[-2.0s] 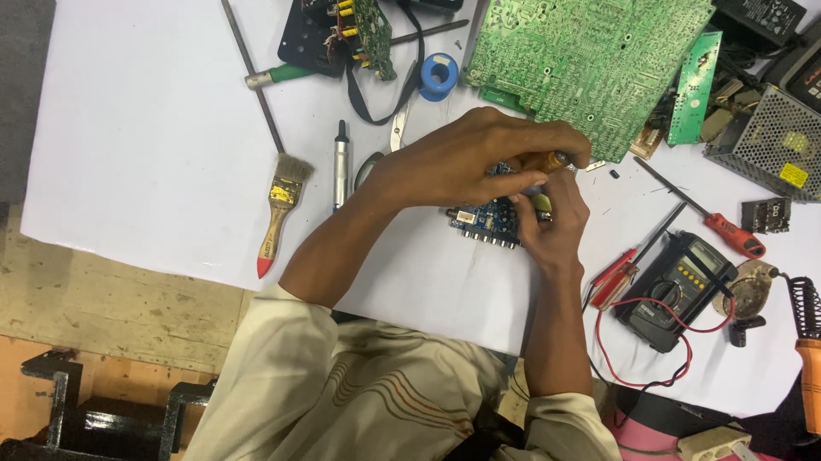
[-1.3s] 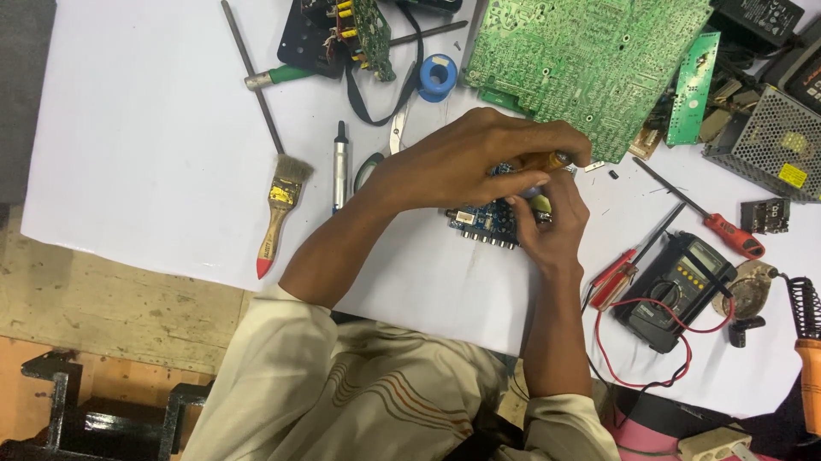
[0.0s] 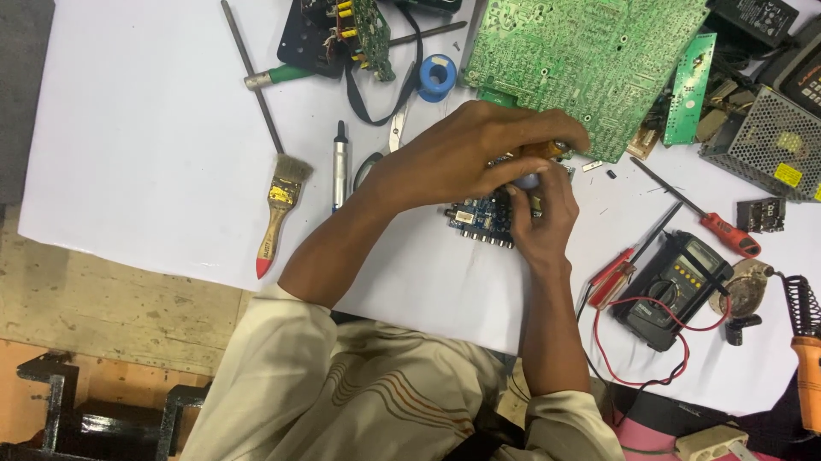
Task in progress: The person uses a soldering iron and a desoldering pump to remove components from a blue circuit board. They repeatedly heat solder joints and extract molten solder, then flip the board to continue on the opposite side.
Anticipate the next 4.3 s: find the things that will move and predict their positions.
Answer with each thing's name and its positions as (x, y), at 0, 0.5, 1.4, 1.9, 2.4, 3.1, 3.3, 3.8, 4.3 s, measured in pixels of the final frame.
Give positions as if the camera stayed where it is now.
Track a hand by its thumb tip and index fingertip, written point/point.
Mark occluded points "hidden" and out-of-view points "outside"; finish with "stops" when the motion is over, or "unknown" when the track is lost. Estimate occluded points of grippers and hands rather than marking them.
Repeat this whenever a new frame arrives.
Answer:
left hand: (554, 170)/(594, 146) (557, 162)/(596, 135) (549, 151)/(580, 133) (549, 158)/(578, 142) (550, 165)/(580, 149) (549, 168)/(579, 149) (546, 168)/(578, 152) (544, 160)/(574, 140) (544, 152)/(574, 136)
right hand: (514, 180)/(528, 156) (508, 184)/(530, 158) (512, 186)/(534, 165) (516, 184)/(528, 161) (513, 185)/(523, 167) stops

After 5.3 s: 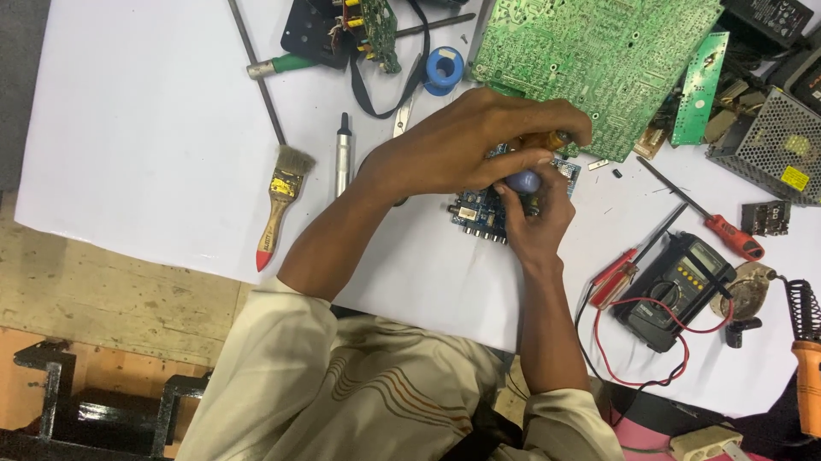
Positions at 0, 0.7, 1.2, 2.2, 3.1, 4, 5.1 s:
right hand: (505, 184)/(534, 166) (512, 184)/(532, 156) (509, 182)/(529, 162) (513, 184)/(526, 168) (523, 189)/(540, 163) (510, 188)/(522, 170) (511, 189)/(526, 168)

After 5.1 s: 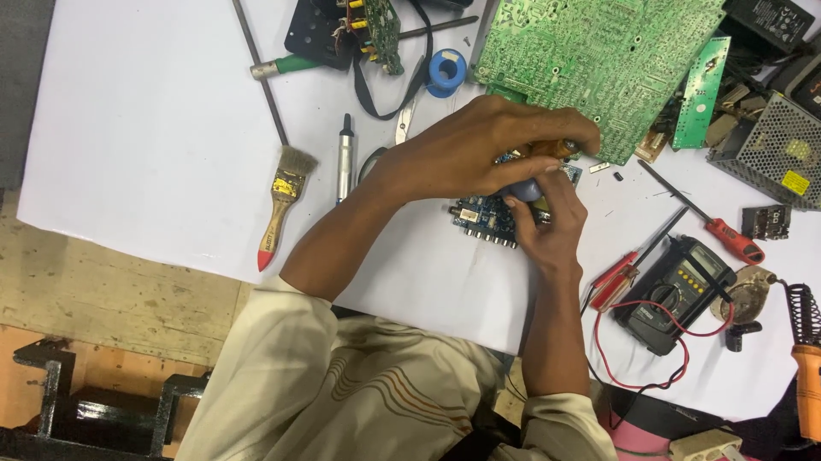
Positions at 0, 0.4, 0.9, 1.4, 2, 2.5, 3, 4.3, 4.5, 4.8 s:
amber-handled screwdriver: (546, 150) (541, 165) (547, 169) (544, 168) (542, 168) (542, 169) (544, 170) (551, 150) stops
black screwdriver with blue cap: (526, 193) (543, 196) (537, 199) (534, 200) (534, 199) (529, 205) (533, 206) (533, 190) stops
left hand: (563, 163)/(596, 145) (552, 182)/(587, 167) (560, 185)/(594, 170) (554, 183)/(588, 172) (552, 183)/(585, 171) (553, 185)/(586, 174) (557, 188)/(585, 177) (566, 165)/(598, 146) (566, 163)/(601, 140) (564, 155)/(594, 139)
right hand: (514, 191)/(528, 169) (529, 192)/(542, 174) (526, 192)/(535, 187) (522, 193)/(530, 188) (520, 191)/(533, 195) (514, 200)/(521, 186) (515, 194)/(527, 193) (520, 183)/(535, 170) stops

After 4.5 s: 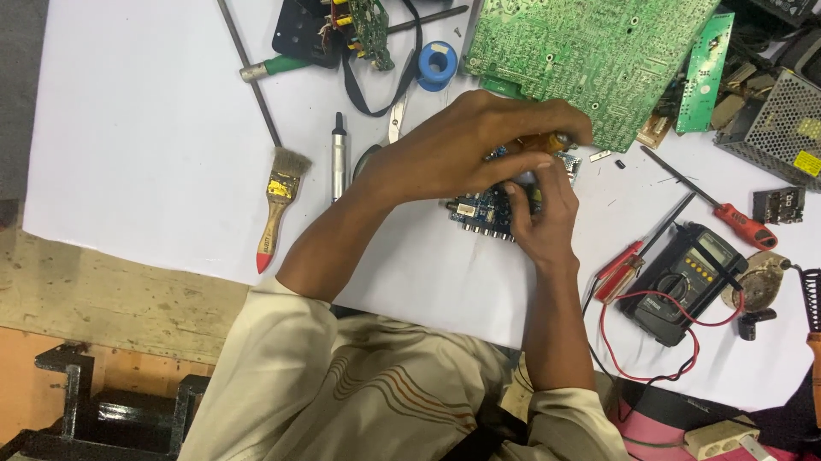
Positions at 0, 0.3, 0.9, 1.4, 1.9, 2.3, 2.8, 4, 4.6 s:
amber-handled screwdriver: (539, 143) (535, 138) (536, 140) (534, 131) (537, 133) (538, 132) (540, 138) (550, 156) (550, 156)
left hand: (555, 157)/(588, 132) (551, 149)/(581, 131) (551, 149)/(581, 129) (550, 139)/(582, 117) (552, 140)/(586, 120) (554, 143)/(588, 121) (553, 146)/(585, 131) (562, 175)/(591, 151) (561, 174)/(593, 144)
right hand: (516, 179)/(525, 161) (515, 178)/(531, 160) (511, 176)/(530, 161) (518, 181)/(535, 149) (512, 172)/(531, 153) (517, 180)/(535, 146) (520, 172)/(541, 150) (517, 178)/(532, 169) (518, 178)/(539, 162)

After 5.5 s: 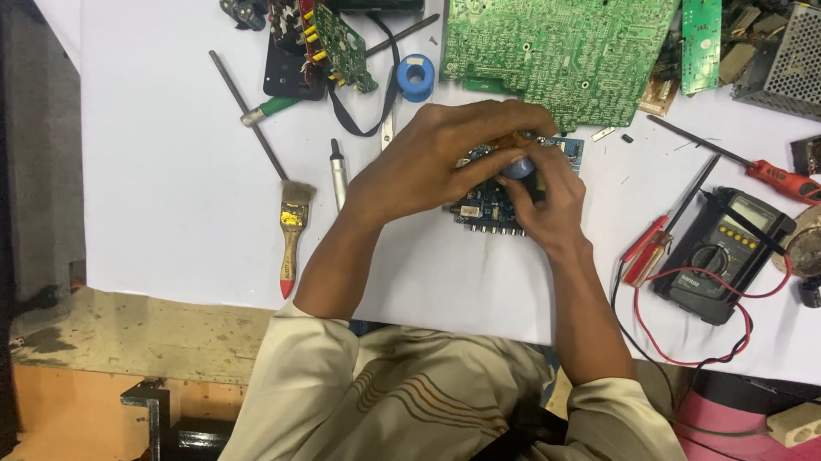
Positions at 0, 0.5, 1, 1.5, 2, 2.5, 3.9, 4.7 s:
amber-handled screwdriver: (509, 140) (493, 124) (496, 126) (499, 128) (505, 136) (498, 132) (502, 138) (505, 146)
left hand: (523, 153)/(549, 120) (513, 133)/(533, 105) (514, 133)/(535, 107) (517, 136)/(538, 108) (517, 142)/(543, 114) (517, 142)/(539, 114) (517, 149)/(543, 120) (519, 157)/(548, 131)
right hand: (507, 171)/(521, 147) (501, 167)/(518, 141) (497, 165)/(510, 143) (499, 171)/(504, 144) (499, 171)/(515, 153) (503, 171)/(522, 151) (513, 173)/(520, 149) (514, 171)/(529, 163)

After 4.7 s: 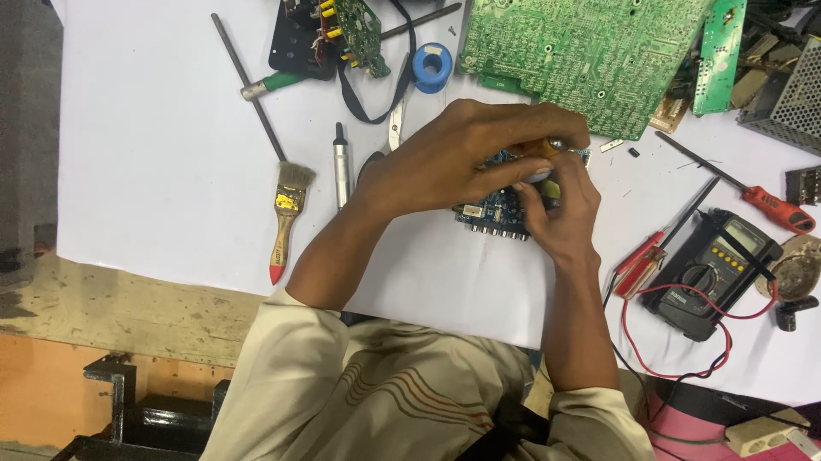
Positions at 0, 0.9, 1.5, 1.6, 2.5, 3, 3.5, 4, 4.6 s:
amber-handled screwdriver: (536, 149) (535, 210) (501, 235) (505, 235) (508, 238) (499, 240) (497, 237) (512, 259) (503, 259)
black screwdriver with blue cap: (540, 181) (568, 197) (568, 200) (568, 201) (567, 205) (568, 203) (561, 204) (596, 204) (595, 214)
left hand: (550, 161)/(583, 137) (556, 212)/(568, 194) (499, 245)/(494, 247) (503, 247)/(497, 249) (505, 245)/(502, 252) (498, 245)/(493, 259) (493, 242)/(488, 263) (516, 259)/(527, 272) (508, 261)/(511, 284)
right hand: (527, 174)/(543, 167) (553, 197)/(583, 169) (547, 198)/(580, 168) (547, 197)/(579, 168) (553, 200)/(566, 175) (556, 202)/(570, 171) (545, 207)/(563, 176) (571, 199)/(600, 175) (571, 206)/(595, 190)

